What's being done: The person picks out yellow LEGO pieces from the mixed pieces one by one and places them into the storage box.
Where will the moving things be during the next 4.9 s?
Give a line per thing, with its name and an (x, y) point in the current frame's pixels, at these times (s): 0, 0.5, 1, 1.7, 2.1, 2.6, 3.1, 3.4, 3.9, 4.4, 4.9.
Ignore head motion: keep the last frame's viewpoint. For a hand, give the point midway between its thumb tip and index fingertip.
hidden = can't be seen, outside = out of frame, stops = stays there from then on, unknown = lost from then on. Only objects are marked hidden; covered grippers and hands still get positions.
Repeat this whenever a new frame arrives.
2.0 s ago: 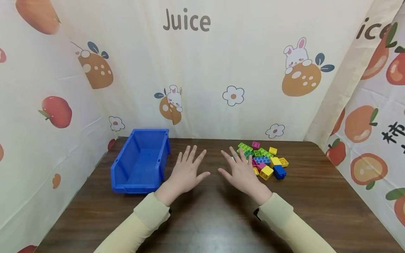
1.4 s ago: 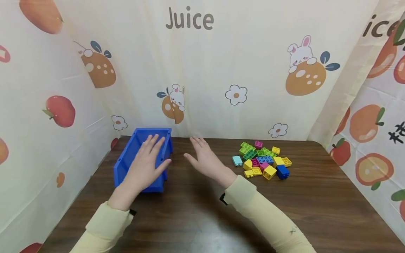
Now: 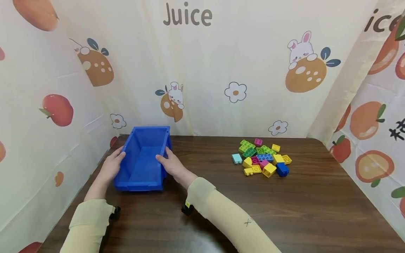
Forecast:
blue plastic storage bin: (143, 160) (146, 161) (149, 161) (158, 162) (164, 164) (173, 166) (181, 167) (188, 167) (196, 168) (203, 168) (208, 169)
left hand: (121, 148) (123, 149) (127, 150) (136, 152) (142, 153) (151, 155) unknown

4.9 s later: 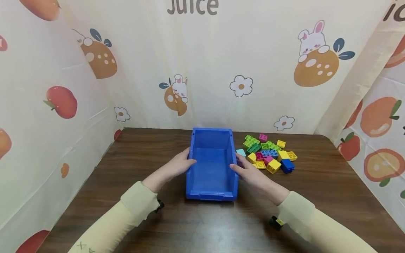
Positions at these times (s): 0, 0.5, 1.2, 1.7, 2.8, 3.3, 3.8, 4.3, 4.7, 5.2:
yellow sloped LEGO brick: (251, 158) (251, 158) (251, 158) hidden (251, 158) (251, 158) (250, 158) (249, 158) (250, 156) (252, 144)
left hand: (193, 151) (196, 134) (196, 135) (195, 136) stops
right hand: (232, 159) (235, 159) (234, 160) (242, 162) (250, 159) (250, 160) (249, 160) (248, 159) (250, 156) (251, 147)

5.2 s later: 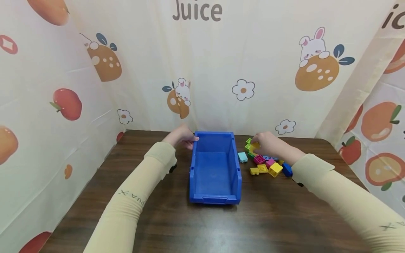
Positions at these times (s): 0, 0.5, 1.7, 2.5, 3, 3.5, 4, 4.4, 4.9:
yellow sloped LEGO brick: (254, 147) (248, 145) (213, 175) (205, 185) stops
right hand: (253, 149) (246, 146) (211, 178) (200, 187) (201, 187) (201, 187) (201, 188) (202, 186) (209, 177)

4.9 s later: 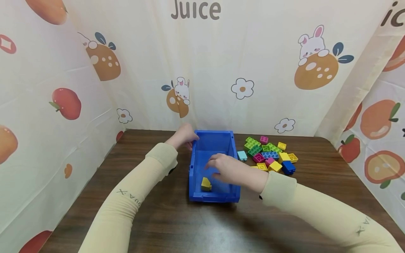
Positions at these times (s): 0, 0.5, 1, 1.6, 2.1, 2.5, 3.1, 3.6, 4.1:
right hand: (208, 176) (221, 161) (240, 152) (248, 157) (249, 164) (250, 169) (252, 173) stops

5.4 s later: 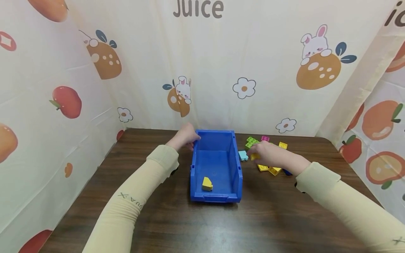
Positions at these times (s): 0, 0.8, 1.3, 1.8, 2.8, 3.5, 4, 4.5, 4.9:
small yellow LEGO brick: (254, 156) (241, 149) (226, 157) (218, 168) (213, 183) (212, 185) hidden hidden hidden
right hand: (252, 161) (237, 152) (223, 162) (214, 173) (211, 188) (209, 189) (206, 182) stops

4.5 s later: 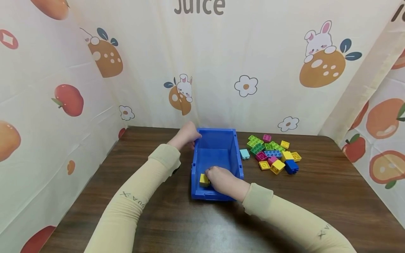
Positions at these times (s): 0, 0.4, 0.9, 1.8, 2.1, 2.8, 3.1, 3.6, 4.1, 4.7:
right hand: (208, 180) (207, 181) (208, 180) (213, 175) (216, 172) (231, 163) (238, 162) (256, 160) (264, 160) (272, 167)

